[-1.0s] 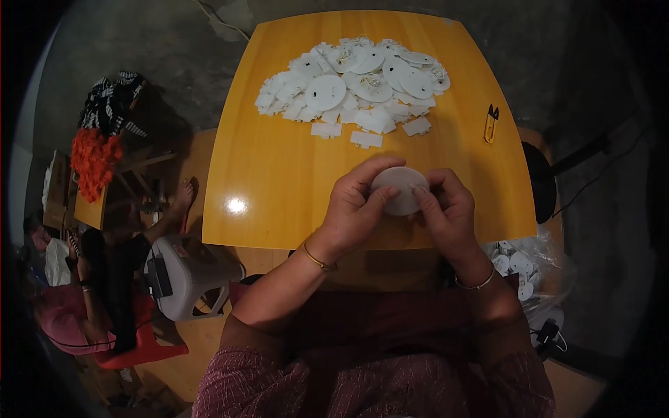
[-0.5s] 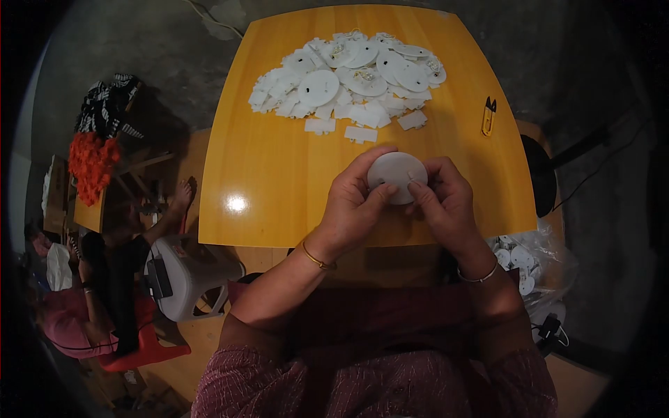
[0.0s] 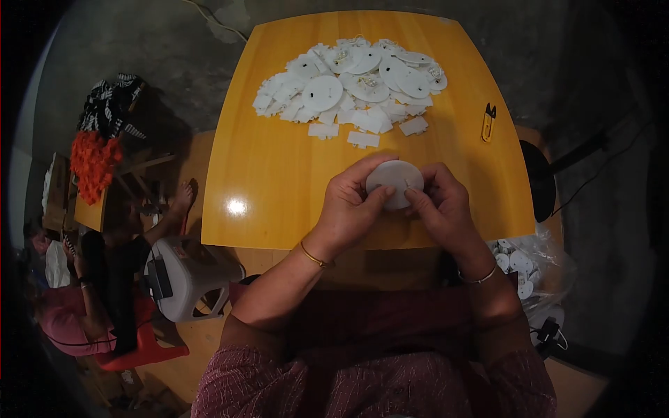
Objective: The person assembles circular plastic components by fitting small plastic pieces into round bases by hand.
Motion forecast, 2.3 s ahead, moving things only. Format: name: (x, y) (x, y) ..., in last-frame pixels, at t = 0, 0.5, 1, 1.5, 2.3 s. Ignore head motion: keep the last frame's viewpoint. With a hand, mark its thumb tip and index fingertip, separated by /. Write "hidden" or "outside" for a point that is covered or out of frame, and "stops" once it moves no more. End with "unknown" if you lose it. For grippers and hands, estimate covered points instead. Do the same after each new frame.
left hand: (392, 188)/(393, 156) (396, 192)/(401, 164) (388, 192)/(395, 171) (395, 196)/(399, 171) (396, 185)/(398, 156)

